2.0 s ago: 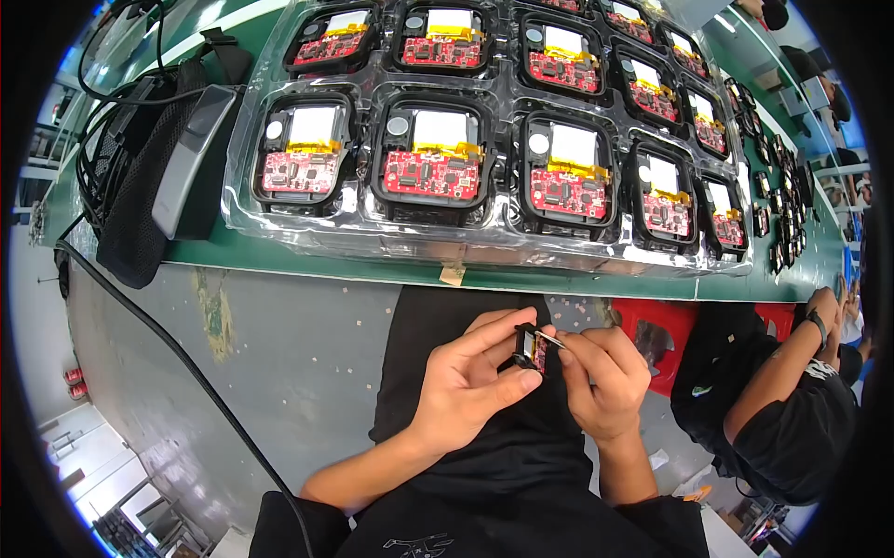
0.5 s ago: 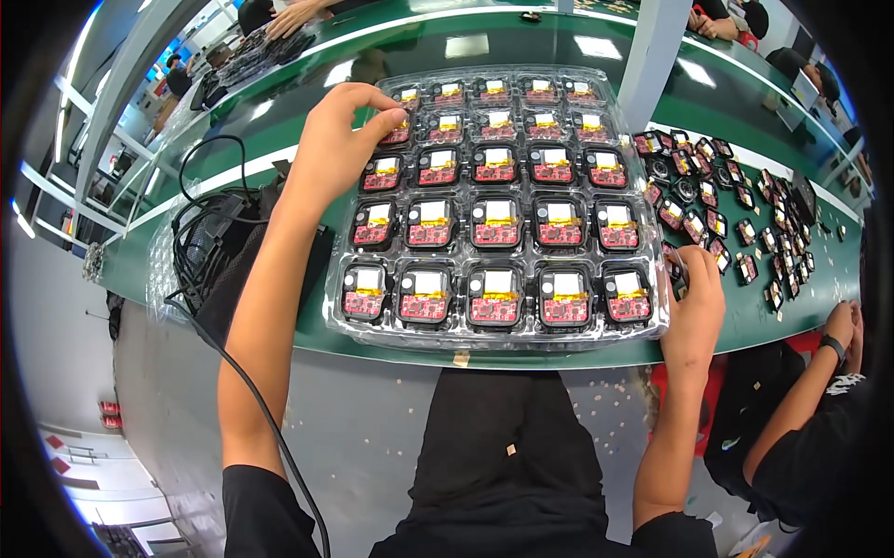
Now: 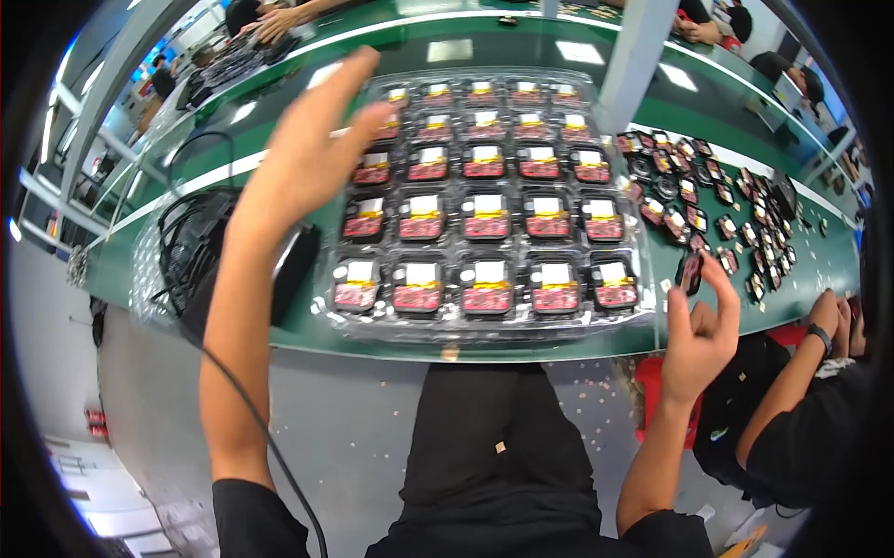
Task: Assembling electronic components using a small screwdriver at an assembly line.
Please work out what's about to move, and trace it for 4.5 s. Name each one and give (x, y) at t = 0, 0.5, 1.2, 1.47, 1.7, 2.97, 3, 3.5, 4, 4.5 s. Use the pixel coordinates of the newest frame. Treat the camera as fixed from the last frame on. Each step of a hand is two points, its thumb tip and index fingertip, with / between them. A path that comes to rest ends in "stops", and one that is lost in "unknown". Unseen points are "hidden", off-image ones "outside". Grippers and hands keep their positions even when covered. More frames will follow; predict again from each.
black watch case with red circuit board: (690, 271) (515, 432) (497, 420) (501, 413) (503, 412) (494, 429) (493, 433) (372, 360) (395, 87) (400, 97)
metal tweezers: hidden (567, 458) (535, 392) (527, 402) (527, 402) (537, 425) (558, 426) hidden hidden hidden
left hand: (377, 107)/(371, 58) (505, 477)/(475, 396) (465, 422)/(502, 381) (486, 434)/(489, 378) (495, 435)/(487, 381) (496, 457)/(478, 398) (491, 463)/(475, 400) (344, 363)/(335, 287) (392, 77)/(387, 48) (404, 98)/(405, 89)
right hand: (674, 291)/(703, 272) (507, 461)/(538, 407) (527, 421)/(519, 370) (536, 412)/(521, 383) (547, 412)/(535, 395) (559, 420)/(554, 408) (568, 420)/(564, 409) (644, 267)/(647, 229) (634, 270)/(648, 249) (636, 269)/(651, 259)

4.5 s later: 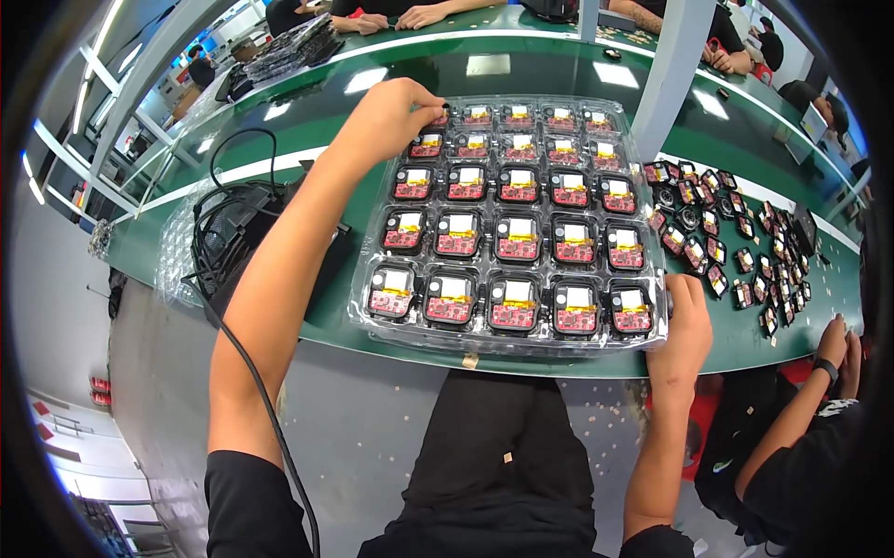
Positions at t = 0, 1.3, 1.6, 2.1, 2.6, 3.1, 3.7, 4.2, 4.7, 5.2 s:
black watch case with red circuit board: hidden (525, 428) (528, 432) (525, 432) (530, 432) (436, 420) (459, 135) (464, 145) stops
black watch case with red circuit board: hidden hidden hidden hidden hidden hidden (681, 303) (689, 306) (606, 436) (509, 416)
metal tweezers: hidden hidden hidden hidden hidden (691, 306) hidden hidden (630, 489) (566, 412)
left hand: (438, 116)/(439, 107) (522, 451)/(528, 399) (528, 455)/(532, 403) (525, 454)/(531, 401) (532, 454)/(535, 401) (436, 431)/(451, 380) (462, 129)/(459, 113) (470, 144)/(467, 133) (545, 482)/(541, 437) (496, 433)/(507, 390)
right hand: (650, 296)/(665, 286) (553, 440)/(557, 417) (555, 435)/(560, 423) (556, 437)/(559, 426) (558, 434)/(558, 425) (678, 295)/(702, 271) (670, 295)/(687, 290) (680, 299)/(697, 290) (566, 472)/(639, 421) (531, 435)/(560, 401)

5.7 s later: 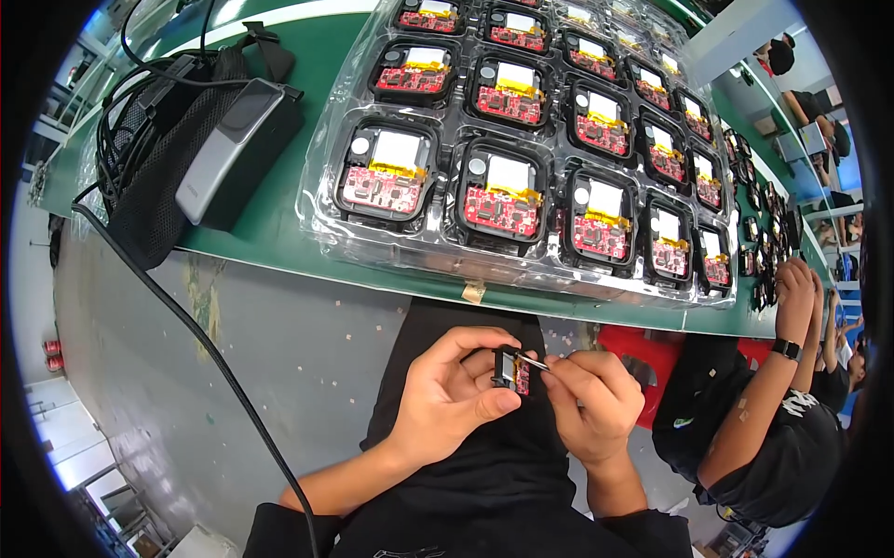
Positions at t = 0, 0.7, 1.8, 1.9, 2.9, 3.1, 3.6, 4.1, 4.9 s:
black watch case with red circuit board: (511, 371) (524, 380) (572, 23) (571, 26) (582, 14) (585, 11) hidden hidden hidden
black watch case with red circuit board: hidden hidden (718, 255) (718, 255) (731, 343) (653, 420) (546, 375) (531, 356) (522, 359)
metal tweezers: (538, 364) (541, 370) hidden hidden hidden (670, 464) (574, 362) (546, 359) (539, 358)
left hand: (515, 404)/(506, 340) (530, 418)/(520, 355) (589, 2)/outside (584, 10)/(575, 2) (690, 93)/(705, 75) (571, 464)/(569, 436) (520, 393)/(548, 353) (525, 390)/(524, 326) (519, 390)/(510, 334)
right hand: (543, 371)/(552, 359) (552, 378)/(561, 365) (711, 248)/(709, 231) (698, 253)/(694, 234) (675, 358)/(717, 339) (596, 466)/(644, 413) (547, 407)/(565, 351) (557, 373)/(565, 351) (550, 370)/(554, 354)

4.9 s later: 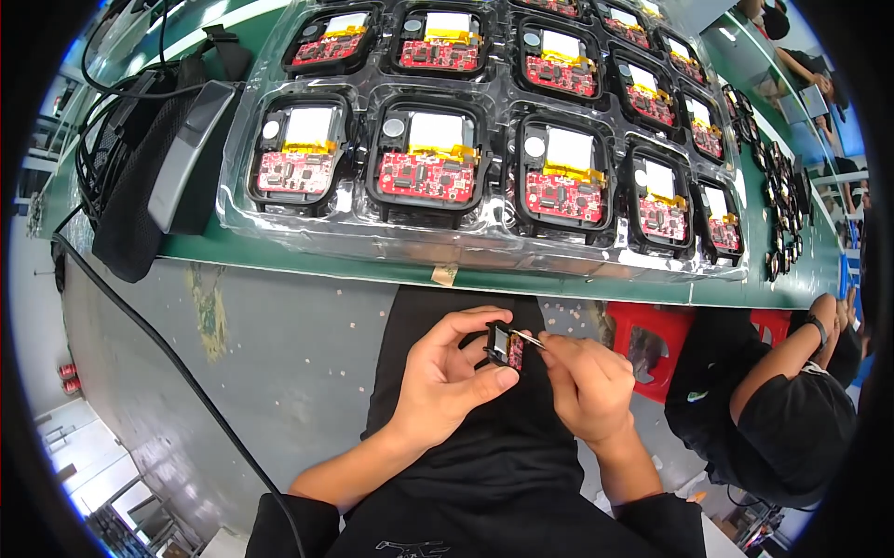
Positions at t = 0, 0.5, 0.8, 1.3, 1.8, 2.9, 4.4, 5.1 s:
black watch case with red circuit board: (504, 346) (514, 349) (514, 348) (521, 348) (524, 346) (531, 402) outside outside
black watch case with red circuit board: (734, 237) (734, 237) (734, 237) (734, 237) (734, 237) (734, 237) (724, 263) (719, 257)
left hand: (510, 377)/(498, 316) (517, 383)/(509, 320) (522, 382)/(511, 319) (526, 381)/(516, 319) (530, 381)/(519, 316) (541, 452)/(524, 349) outside outside
right hand: (546, 352)/(548, 335) (552, 353)/(553, 338) (548, 352)/(549, 339) (555, 352)/(558, 341) (555, 351)/(554, 337) (688, 330)/(695, 313) (699, 253)/(722, 245) (697, 253)/(720, 245)

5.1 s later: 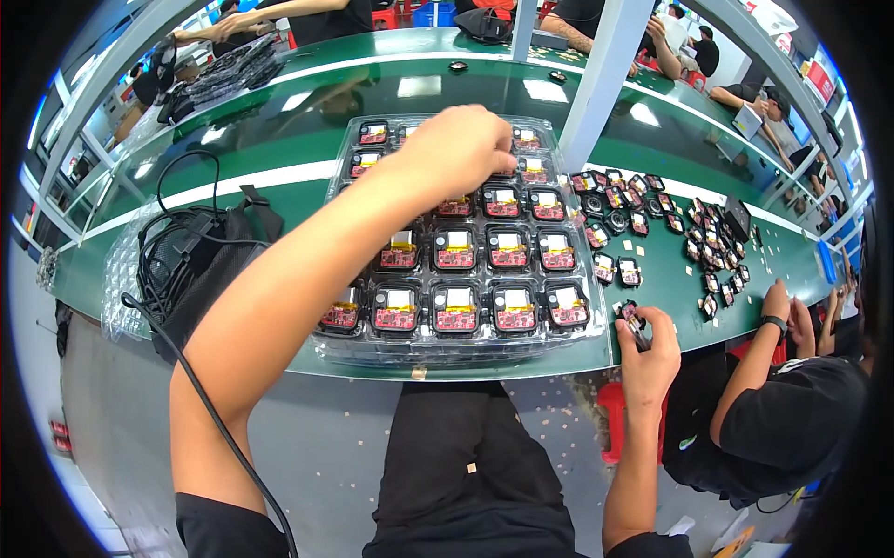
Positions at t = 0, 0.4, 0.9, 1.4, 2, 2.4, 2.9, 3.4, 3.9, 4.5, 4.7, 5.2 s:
black watch case with red circuit board: (633, 324) (581, 418) (487, 457) (455, 421) (464, 426) (470, 427) (479, 425) (457, 476) (546, 161) (539, 171) stops
black watch case with red circuit board: (603, 268) (603, 268) (603, 268) (603, 268) (603, 268) (603, 268) (603, 268) (603, 268) (603, 268) (612, 292) (619, 310) (516, 432)
metal tweezers: hidden (614, 451) (534, 475) (501, 421) (487, 422) (491, 421) (494, 421) hidden hidden hidden hidden (560, 476)
left hand: (511, 166)/(495, 154) (507, 458)/(510, 437) (461, 453)/(505, 437) (443, 438)/(462, 396) (470, 453)/(461, 403) (477, 454)/(464, 405) (482, 453)/(471, 403) (466, 469)/(447, 454) (550, 152)/(544, 136) (535, 155)/(531, 149) (588, 224)/(614, 199) (518, 460)/(515, 401)
right hand: (625, 326)/(643, 314) (552, 451)/(613, 398) (498, 474)/(487, 426) (495, 439)/(496, 406) (496, 431)/(493, 416) (497, 429)/(496, 417) (502, 429)/(500, 414) (615, 367)/(620, 350) (614, 301)/(631, 279) (600, 303)/(619, 291) (611, 315)/(627, 301) (507, 464)/(550, 424)

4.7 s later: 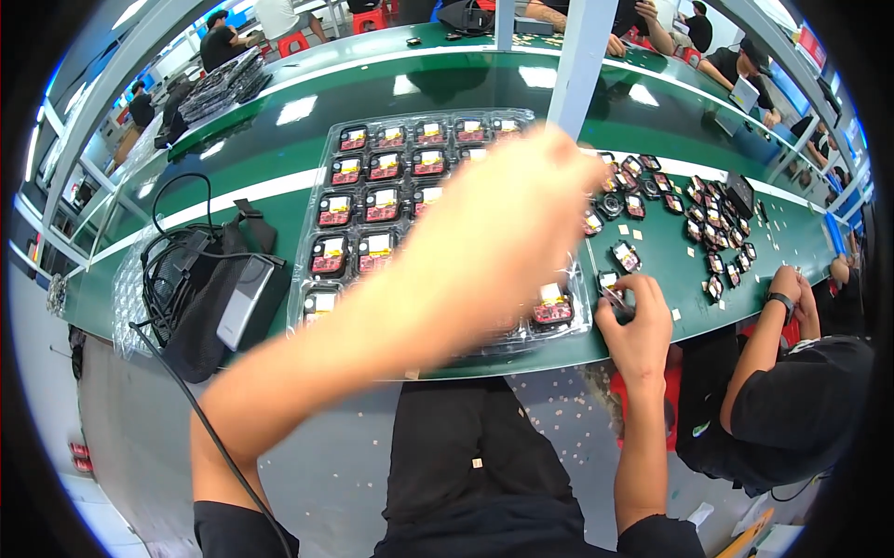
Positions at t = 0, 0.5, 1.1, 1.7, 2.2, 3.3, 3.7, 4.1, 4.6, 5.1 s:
black watch case with red circuit board: (613, 294) (506, 432) (480, 447) (452, 428) (443, 429) (455, 429) (410, 468) (355, 247) (381, 131) (380, 132)
black watch case with red circuit board: (624, 257) (624, 257) hidden hidden hidden hidden hidden (623, 259) (619, 273) (620, 279)
metal tweezers: hidden (553, 474) (513, 448) (477, 423) (469, 420) (476, 422) hidden hidden hidden hidden
left hand: (562, 209)/(588, 179) (506, 460)/(504, 397) (464, 436)/(471, 421) (426, 440)/(453, 398) (449, 453)/(434, 407) (466, 451)/(442, 411) (412, 511)/(387, 440) (345, 243)/(341, 201) (382, 123)/(374, 112) (371, 115)/(376, 96)
right hand: (606, 300)/(622, 284) (500, 462)/(539, 421) (476, 431)/(487, 414) (470, 440)/(468, 397) (483, 428)/(475, 416) (485, 431)/(482, 419) (572, 401)/(578, 384) (618, 273)/(635, 257) (609, 277)/(626, 269) (621, 285)/(630, 264)

